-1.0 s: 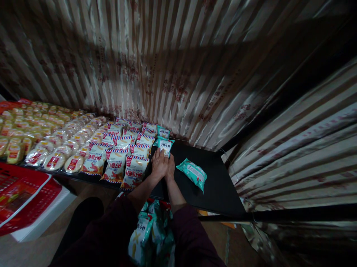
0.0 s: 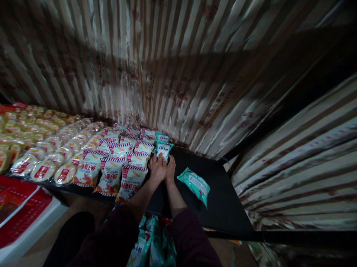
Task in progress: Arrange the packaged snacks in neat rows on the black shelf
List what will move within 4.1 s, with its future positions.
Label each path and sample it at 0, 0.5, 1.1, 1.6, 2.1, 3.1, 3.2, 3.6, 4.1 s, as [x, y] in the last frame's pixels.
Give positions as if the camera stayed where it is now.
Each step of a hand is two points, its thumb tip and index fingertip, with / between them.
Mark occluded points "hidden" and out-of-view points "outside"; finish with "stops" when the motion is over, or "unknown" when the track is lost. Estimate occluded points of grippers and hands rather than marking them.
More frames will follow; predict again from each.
left hand: [163, 160]/[161, 153] [162, 159]/[161, 153] [161, 159]/[159, 152] [161, 158]/[159, 153] [162, 160]/[159, 153] [167, 188]/[170, 182] [168, 194]/[172, 189] [167, 226]/[174, 224] [142, 266]/[145, 239]
right hand: [165, 159]/[168, 155] [163, 153]/[168, 150] [162, 153]/[167, 150] [163, 152]/[166, 149] [162, 154]/[169, 150] [185, 176]/[185, 167] [191, 178]/[194, 172] [185, 190]/[192, 181] [165, 236]/[163, 222]

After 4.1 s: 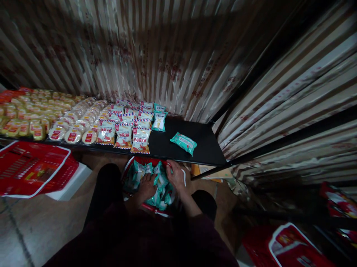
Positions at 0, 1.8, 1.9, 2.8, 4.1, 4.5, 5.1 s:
teal and white snack packet: [159, 178] [166, 176] [166, 176] [169, 169] [167, 158] [167, 155] [166, 155]
left hand: [155, 185]/[155, 174] [163, 176]/[159, 166] [164, 176]/[161, 166] [166, 170]/[163, 165] [169, 162]/[167, 155] stops

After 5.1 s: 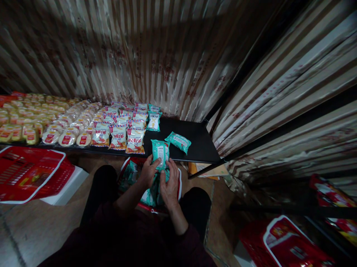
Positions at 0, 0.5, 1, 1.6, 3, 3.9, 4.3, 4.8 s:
teal and white snack packet: [160, 154] [162, 156] [161, 155] [162, 152] [162, 141] [157, 129] stops
left hand: [162, 158]/[160, 154] [161, 159]/[163, 158] [159, 159]/[160, 157] [158, 159]/[158, 155] [154, 152]/[156, 145] [157, 140]/[155, 134] [156, 137]/[155, 131] [156, 136]/[155, 131]
right hand: [165, 171]/[167, 161] [170, 163]/[174, 157] [169, 161]/[172, 156] [170, 160]/[169, 155] [165, 147]/[167, 144] [160, 132]/[161, 132] [159, 132]/[159, 130] [158, 133]/[160, 130]

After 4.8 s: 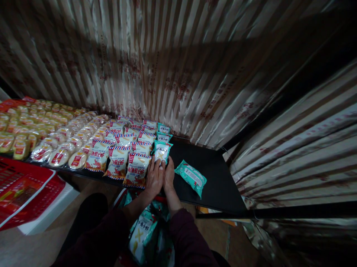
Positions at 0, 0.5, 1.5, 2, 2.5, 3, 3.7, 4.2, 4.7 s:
teal and white snack packet: [191, 177] [191, 177] [191, 177] [191, 177] [191, 177] [185, 175] [168, 190] [173, 199] [166, 213]
left hand: [161, 168]/[161, 159] [162, 169]/[164, 158] [164, 170]/[163, 159] [164, 175]/[164, 164] [170, 192]/[173, 182] [170, 200]/[174, 195] [164, 198]/[165, 197] [159, 200]/[159, 195] [166, 209]/[161, 199]
right hand: [165, 161]/[167, 156] [164, 160]/[168, 154] [163, 163]/[166, 156] [165, 167]/[169, 159] [179, 173]/[179, 163] [185, 179]/[190, 172] [176, 209]/[176, 190] [177, 214]/[176, 197] [172, 220]/[169, 209]

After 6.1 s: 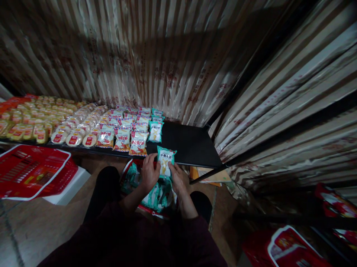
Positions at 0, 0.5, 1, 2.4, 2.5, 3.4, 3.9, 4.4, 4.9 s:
teal and white snack packet: [165, 162] [165, 156] [159, 154] [159, 158] [157, 158] [164, 157] [166, 156] [163, 156] [161, 146]
left hand: [159, 162]/[159, 155] [165, 165]/[164, 157] [163, 160]/[162, 157] [157, 160]/[159, 161] [157, 158]/[158, 160] [159, 163]/[163, 159] [156, 164]/[156, 159] [157, 162]/[155, 159] [154, 157]/[153, 151]

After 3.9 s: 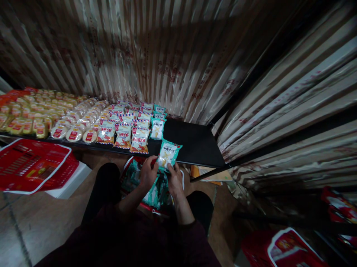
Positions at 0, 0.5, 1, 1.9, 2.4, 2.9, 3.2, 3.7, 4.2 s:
teal and white snack packet: [168, 155] [164, 156] [163, 145] [162, 141] [159, 139] stops
left hand: [157, 163]/[158, 158] [158, 161]/[156, 157] [155, 155]/[154, 149] [155, 156]/[157, 147] [154, 152]/[157, 144] [155, 152]/[157, 143] [156, 153]/[157, 143] stops
right hand: [168, 164]/[169, 158] [168, 162]/[169, 156] [167, 152]/[169, 148] [166, 146]/[167, 143] [163, 144]/[164, 141] [162, 143]/[166, 139] [162, 143]/[165, 137] [161, 139]/[164, 135] [163, 142]/[167, 138]

